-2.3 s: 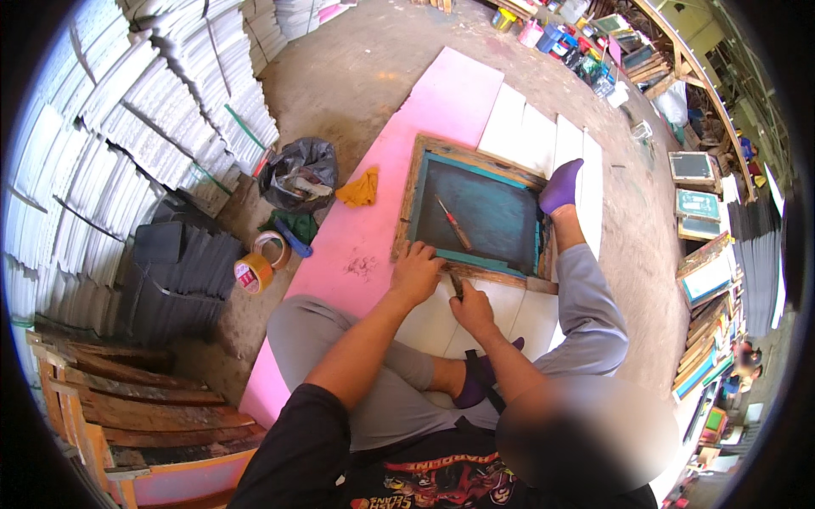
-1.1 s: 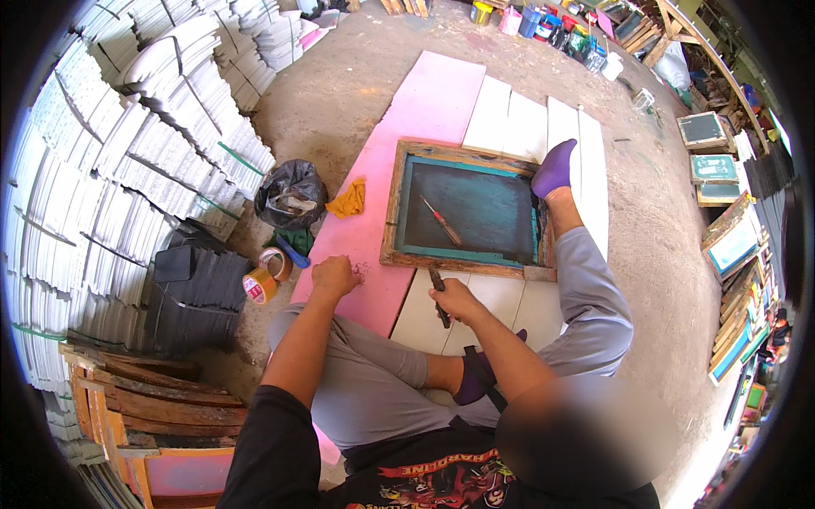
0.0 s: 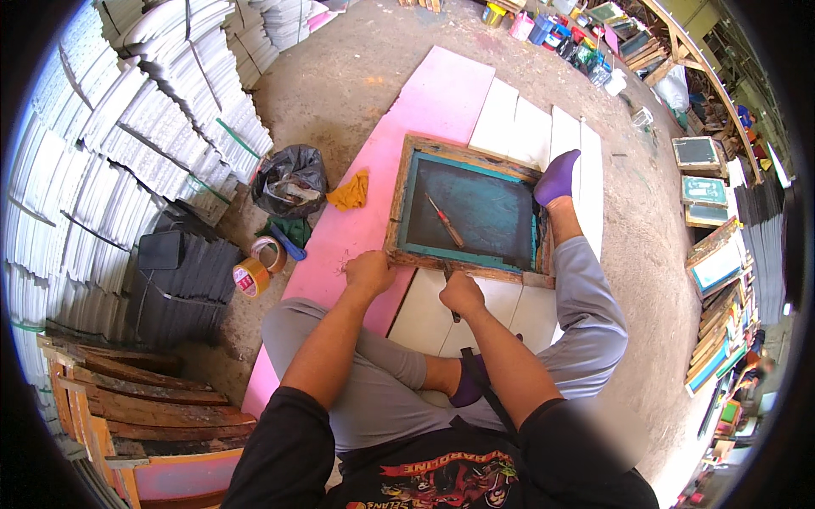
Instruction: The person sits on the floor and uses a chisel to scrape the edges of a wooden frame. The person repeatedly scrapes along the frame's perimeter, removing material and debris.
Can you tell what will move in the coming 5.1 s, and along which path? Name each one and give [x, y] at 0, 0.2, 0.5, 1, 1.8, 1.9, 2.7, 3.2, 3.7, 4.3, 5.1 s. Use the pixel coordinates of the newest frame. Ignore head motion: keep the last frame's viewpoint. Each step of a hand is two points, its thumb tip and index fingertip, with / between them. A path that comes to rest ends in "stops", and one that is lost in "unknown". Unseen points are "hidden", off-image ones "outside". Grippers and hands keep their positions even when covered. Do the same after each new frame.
dark metal pliers: [452, 291] [450, 285] [446, 285] [443, 283] [456, 289] [465, 289] [444, 283] [416, 294] [374, 300] [445, 284] [444, 285]
left hand: [391, 272]/[384, 269] [391, 272]/[385, 269] [391, 272]/[381, 271] [389, 270]/[381, 270] [391, 270]/[384, 267] [393, 270]/[386, 266] [389, 271]/[382, 270] [391, 278]/[391, 272] [353, 276]/[353, 272] [359, 289]/[349, 273] [393, 280]/[381, 266]
right hand: [450, 291]/[451, 291] [450, 291]/[452, 290] [448, 292]/[450, 289] [441, 292]/[447, 285] [448, 287]/[460, 290] [454, 291]/[462, 289] [445, 295]/[449, 287] [417, 306]/[420, 294] [367, 305]/[369, 309] [439, 289]/[449, 291] [444, 294]/[450, 291]

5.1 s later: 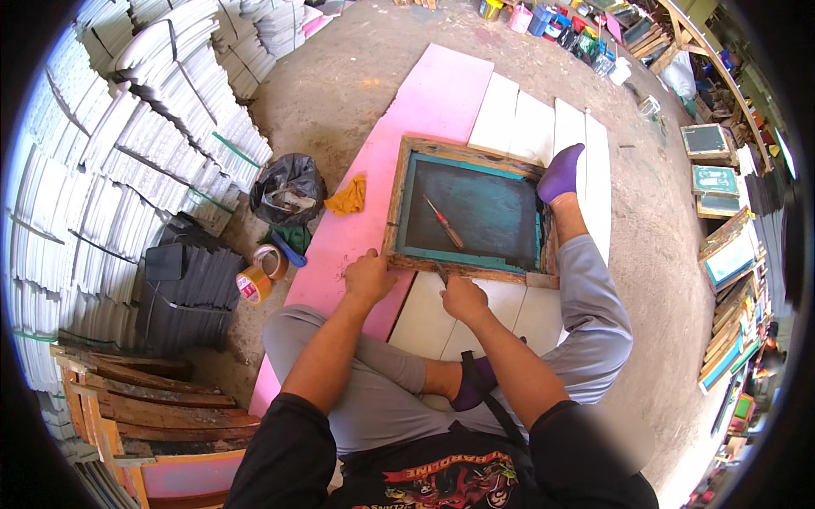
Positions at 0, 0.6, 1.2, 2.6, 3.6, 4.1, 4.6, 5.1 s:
dark metal pliers: [447, 282] [443, 281] [444, 276] [452, 285] [413, 290] [368, 299] [442, 290] [447, 286]
left hand: [395, 279]/[383, 265] [395, 277]/[382, 261] [395, 273]/[384, 257] [403, 271]/[389, 258] [391, 262]/[382, 264] [345, 265]/[343, 271] [382, 260]/[375, 245] [390, 272]/[386, 251]
right hand: [447, 292]/[454, 289] [449, 290]/[449, 286] [449, 288]/[452, 279] [454, 292]/[454, 297] [413, 302]/[417, 295] [356, 295]/[364, 303] [432, 286]/[442, 291] [440, 284]/[449, 288]

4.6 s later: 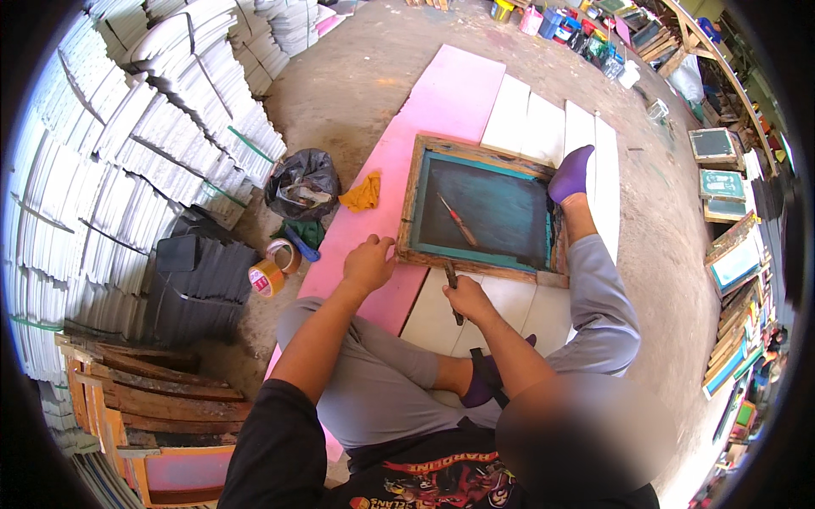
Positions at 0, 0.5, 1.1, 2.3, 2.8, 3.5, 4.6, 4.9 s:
dark metal pliers: [453, 291] [458, 287] [453, 283] [423, 299] [460, 287] [457, 285] [396, 290] [397, 297]
left hand: [396, 260]/[389, 245] [403, 272]/[399, 251] [406, 273]/[400, 255] [360, 271]/[345, 266] [391, 277]/[378, 270] [395, 270]/[385, 266] [381, 263]/[378, 273] [377, 262]/[374, 272]
right hand: [443, 287]/[453, 293] [452, 285]/[460, 290] [451, 290]/[458, 288] [413, 293]/[420, 303] [448, 279]/[454, 288] [452, 286]/[457, 292] [394, 301]/[399, 297] [386, 295]/[393, 299]

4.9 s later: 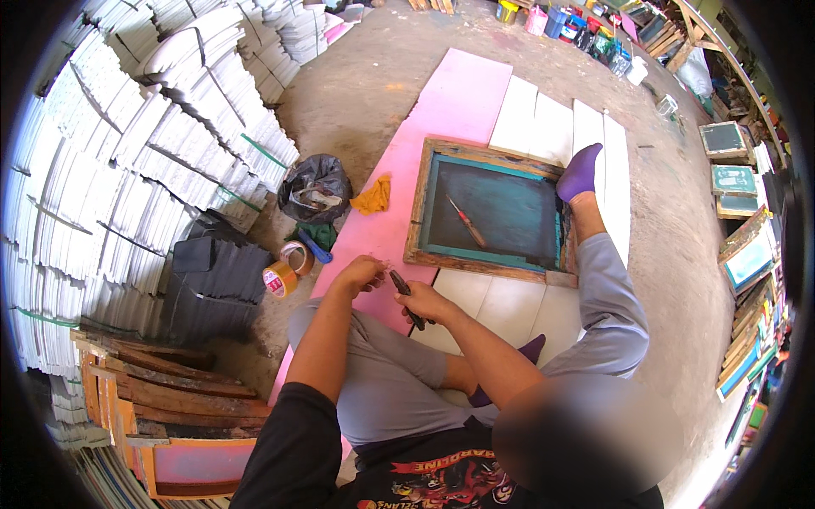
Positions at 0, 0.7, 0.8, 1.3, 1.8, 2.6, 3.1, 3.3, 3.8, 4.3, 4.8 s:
dark metal pliers: [407, 298] [466, 287] [466, 287] [462, 286] [456, 283] [395, 301] [447, 297] [471, 289] [478, 286] [463, 286] [445, 289]
left hand: [388, 264]/[385, 274] [402, 270]/[389, 272] [403, 269]/[389, 271] [408, 268]/[396, 268] [410, 265]/[396, 266] [389, 267]/[382, 275] [401, 262]/[389, 268] [406, 260]/[393, 265] [408, 261]/[396, 264] [411, 262]/[399, 264] [411, 263]/[401, 271]
right hand: [397, 296]/[404, 300] [453, 282]/[464, 291] [454, 282]/[464, 291] [461, 288]/[465, 293] [455, 293]/[462, 287] [382, 298]/[390, 303] [438, 292]/[441, 295] [460, 283]/[465, 285] [461, 279]/[470, 284] [458, 290]/[465, 286] [442, 297]/[448, 293]

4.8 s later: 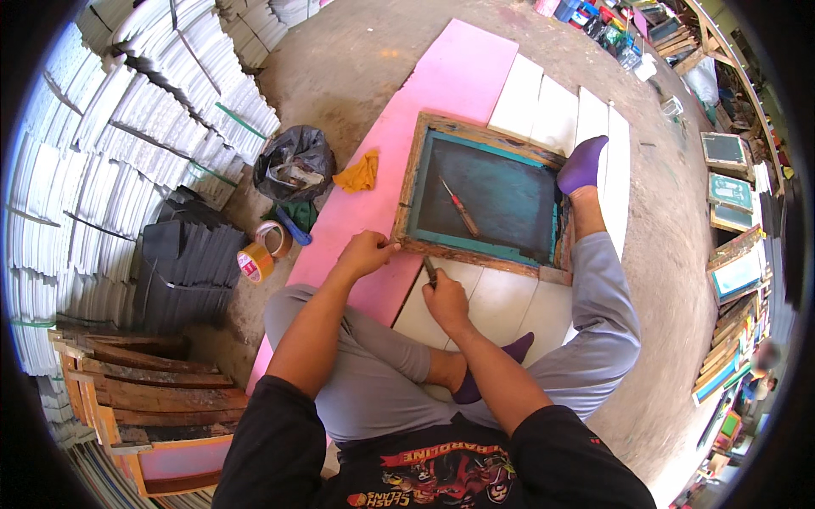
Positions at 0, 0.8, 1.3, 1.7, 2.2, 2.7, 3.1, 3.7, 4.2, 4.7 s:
dark metal pliers: [432, 276] [407, 283] [461, 275] [466, 272] [455, 271] [446, 267] [403, 274] [424, 285] [443, 280] [442, 266]
left hand: [398, 247]/[386, 255] [354, 245]/[341, 249] [386, 245]/[373, 248] [389, 242]/[375, 246] [393, 244]/[379, 247] [393, 245]/[379, 248] [390, 245]/[386, 255] [366, 238]/[350, 247] [375, 242]/[360, 250] [381, 241]/[366, 248]
right hand: [429, 285]/[435, 281] [395, 287]/[407, 287] [449, 270]/[463, 278] [449, 267]/[462, 277] [451, 271]/[457, 278] [440, 272]/[450, 272] [397, 283]/[408, 279] [413, 283]/[418, 284] [433, 276]/[443, 282] [443, 274]/[448, 268]

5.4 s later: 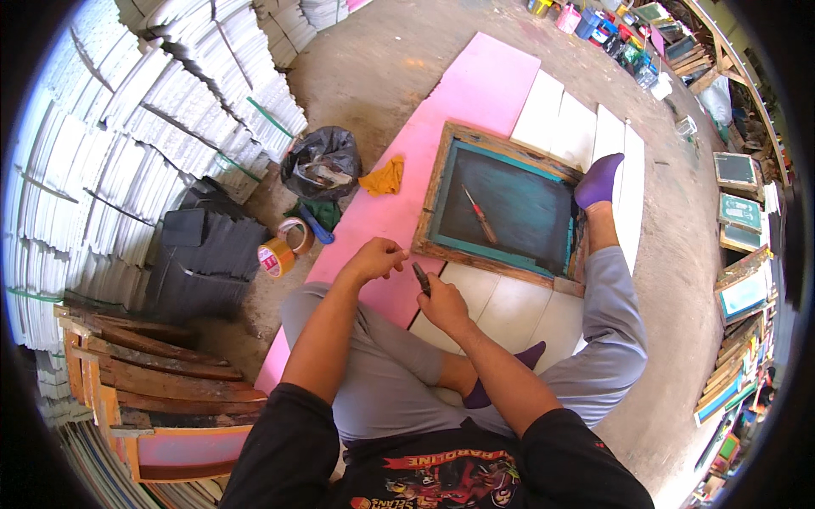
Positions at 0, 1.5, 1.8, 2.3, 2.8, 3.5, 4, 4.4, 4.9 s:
dark metal pliers: [424, 282] [464, 284] [462, 284] [457, 278] [403, 281] [458, 289] [489, 280] stops
left hand: [408, 253]/[403, 260] [401, 251]/[383, 255] [404, 250]/[388, 254] [401, 248]/[388, 252] [391, 252]/[387, 260] [407, 248]/[394, 247] [421, 248]/[410, 248] [426, 249]/[412, 248] [428, 250]/[414, 248]
right hand: [423, 296]/[427, 283] [459, 288]/[463, 293] [461, 290]/[462, 286] [454, 290]/[459, 281] [397, 294]/[405, 288] [450, 289]/[457, 296] [480, 281]/[500, 288] [482, 275]/[500, 281] [486, 283]/[493, 287]

